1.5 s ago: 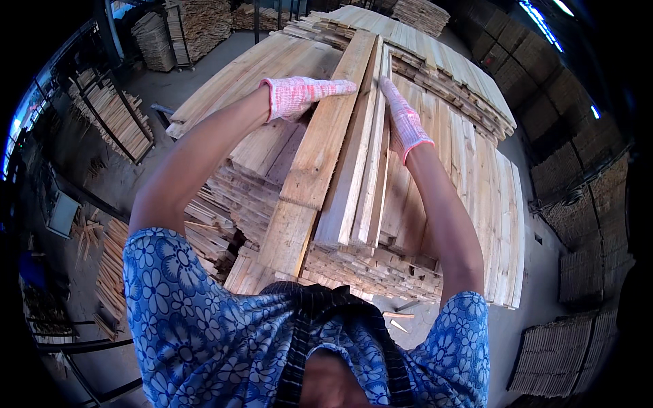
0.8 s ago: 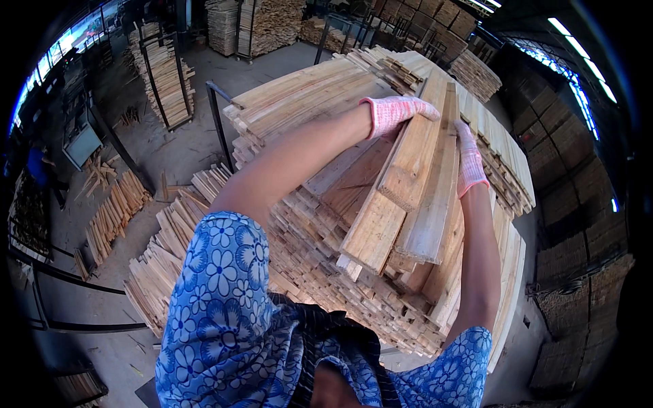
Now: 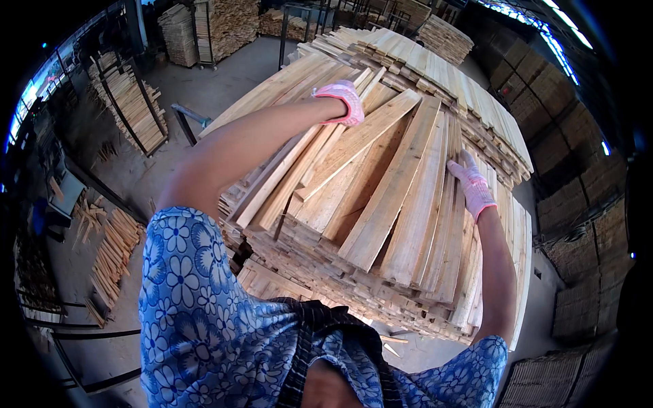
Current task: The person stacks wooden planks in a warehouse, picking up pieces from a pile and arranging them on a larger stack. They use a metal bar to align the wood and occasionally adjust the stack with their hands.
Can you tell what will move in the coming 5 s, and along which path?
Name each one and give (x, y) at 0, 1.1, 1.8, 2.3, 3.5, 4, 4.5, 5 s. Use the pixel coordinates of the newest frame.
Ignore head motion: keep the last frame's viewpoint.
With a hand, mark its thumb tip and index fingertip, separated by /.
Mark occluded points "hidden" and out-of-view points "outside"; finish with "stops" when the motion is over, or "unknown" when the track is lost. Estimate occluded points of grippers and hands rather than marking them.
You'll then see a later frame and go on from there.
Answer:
bundle of wooden planks: (372, 163) (331, 133) (322, 134) (339, 142) (338, 138) (297, 125) (355, 135) (360, 162)
left hand: (348, 121)/(341, 104) (294, 70)/(296, 48) (301, 80)/(303, 70) (299, 76)/(281, 72) (241, 165)/(224, 136) (226, 166)/(217, 143) (388, 194)/(393, 156) (341, 156)/(342, 130)
right hand: (449, 164)/(460, 153) (346, 108)/(366, 101) (315, 87)/(327, 87) (368, 115)/(383, 112) (339, 59)/(350, 55) (329, 52)/(341, 48) (463, 171)/(476, 170) (472, 206)/(484, 183)

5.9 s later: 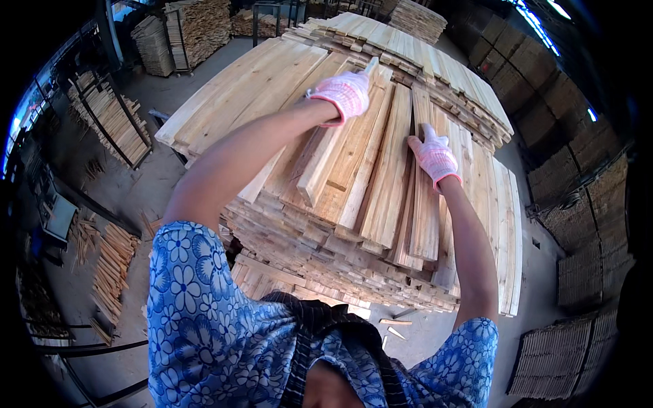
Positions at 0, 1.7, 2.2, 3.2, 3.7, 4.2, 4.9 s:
bundle of wooden planks: (342, 138) (292, 123) (321, 132) (293, 110) (287, 113) (279, 114) (315, 138)
left hand: (356, 95)/(355, 86) (281, 217)/(282, 167) (327, 257)/(331, 211) (277, 202)/(277, 178) (274, 195)/(278, 176) (274, 201)/(273, 175) (224, 74)/(214, 80)
right hand: (411, 139)/(426, 127) (382, 119)/(397, 110) (405, 135)/(416, 130) (364, 60)/(374, 53) (346, 51)/(355, 47) (332, 50)/(342, 41) (413, 150)/(419, 138)

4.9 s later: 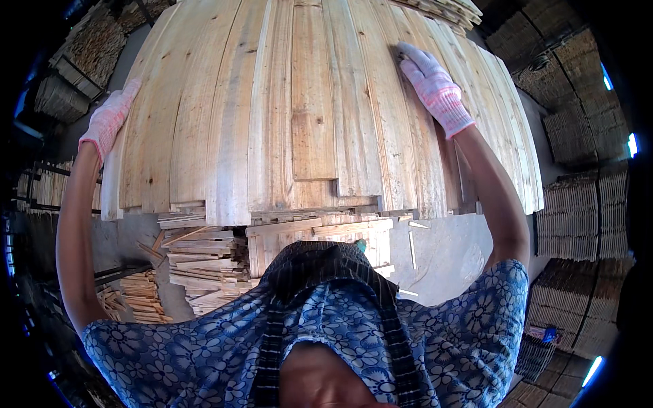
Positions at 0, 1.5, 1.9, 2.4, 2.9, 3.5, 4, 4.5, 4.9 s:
bundle of wooden planks: (281, 97) (259, 90) (257, 73) (273, 79) (255, 71) (130, 179) hidden hidden hidden
left hand: (127, 86)/(122, 98) (299, 201)/(267, 168) (347, 190)/(348, 164) (369, 194)/(369, 161) (249, 218)/(191, 212) (142, 219)/(114, 227) (231, 267)/(232, 264) (238, 274)/(243, 276) (230, 279)/(230, 284)
right hand: (398, 62)/(396, 46) (381, 209)/(395, 158) (355, 33)/(349, 24) outside outside (74, 177)/(64, 173) (147, 268)/(146, 262) (239, 246)/(244, 242) (232, 244)/(234, 240)

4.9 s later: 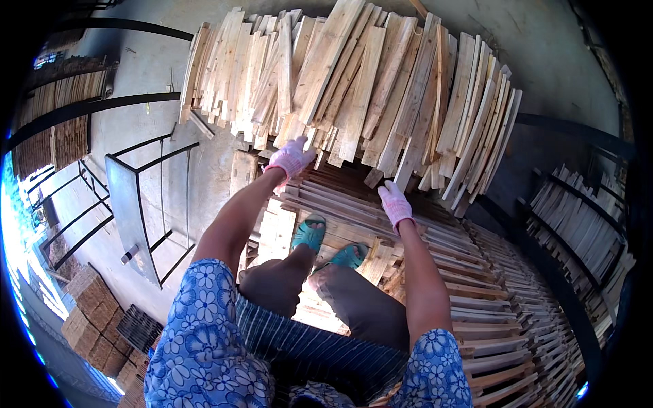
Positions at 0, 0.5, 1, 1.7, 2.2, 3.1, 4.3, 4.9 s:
bundle of wooden planks: (362, 87) (365, 88) (366, 86) (388, 93) (387, 95) (398, 104) (382, 132) (345, 220)
left hand: (315, 153)/(305, 139) (329, 126)/(315, 89) (326, 120)/(315, 94) (366, 142)/(340, 127) (364, 140)/(349, 126) (375, 144)/(352, 120) (355, 153)/(356, 155) (313, 244)/(314, 234)
right hand: (383, 187)/(387, 185) (374, 160)/(401, 157) (374, 151)/(397, 156) (401, 127)/(404, 137) (397, 142)/(403, 147) (402, 165)/(381, 153) (396, 154)/(383, 155) (375, 236)/(355, 235)

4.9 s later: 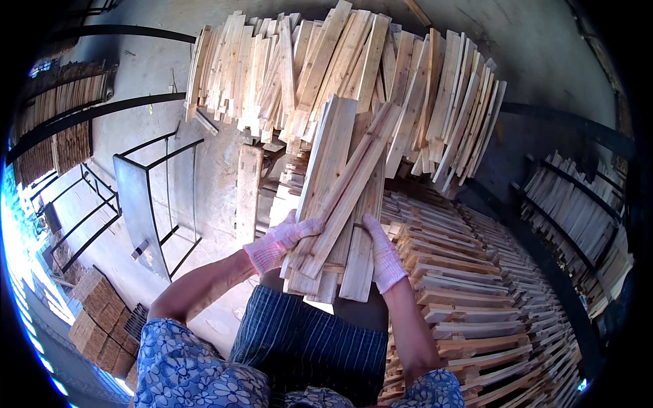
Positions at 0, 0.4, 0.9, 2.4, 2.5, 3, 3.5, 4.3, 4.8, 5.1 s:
bundle of wooden planks: (345, 194) (346, 160) (343, 168) hidden hidden hidden hidden hidden hidden hidden
left hand: (320, 219)/(320, 213) (332, 149)/(340, 160) (331, 172)/(337, 180) unknown
right hand: (370, 209)/(354, 212) (380, 145)/(361, 147) (360, 167)/(352, 167) unknown

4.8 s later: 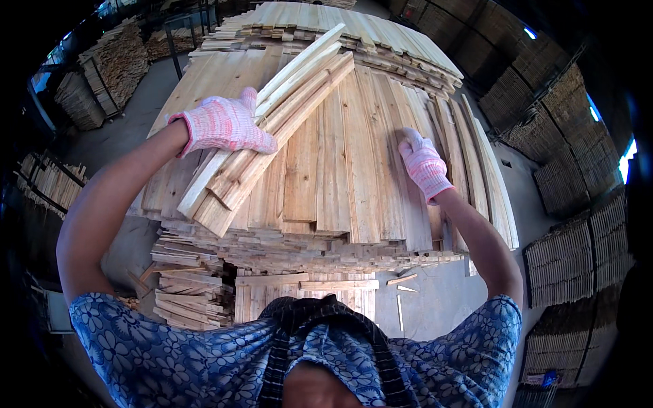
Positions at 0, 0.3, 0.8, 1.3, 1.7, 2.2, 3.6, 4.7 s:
bundle of wooden planks: (267, 124) (270, 118) (262, 119) (279, 118) (281, 117) (282, 115) (277, 120) (318, 150)
narrow wooden plank: (490, 168) (490, 168) (490, 176) (496, 174) (495, 171) (499, 179) (495, 169) (495, 169)
left hand: (270, 151)/(240, 104) (267, 144)/(243, 100) (255, 142)/(228, 106) (275, 153)/(240, 115) (271, 155)/(232, 110) (263, 151)/(229, 116) (282, 148)/(247, 119) (323, 129)/(294, 129)
right hand: (402, 143)/(401, 132) (405, 138)/(409, 126) (470, 151)/(483, 143) (489, 156)/(493, 149) (483, 153)/(487, 149) (479, 154)/(483, 146) (451, 144)/(452, 142) (345, 100)/(360, 85)

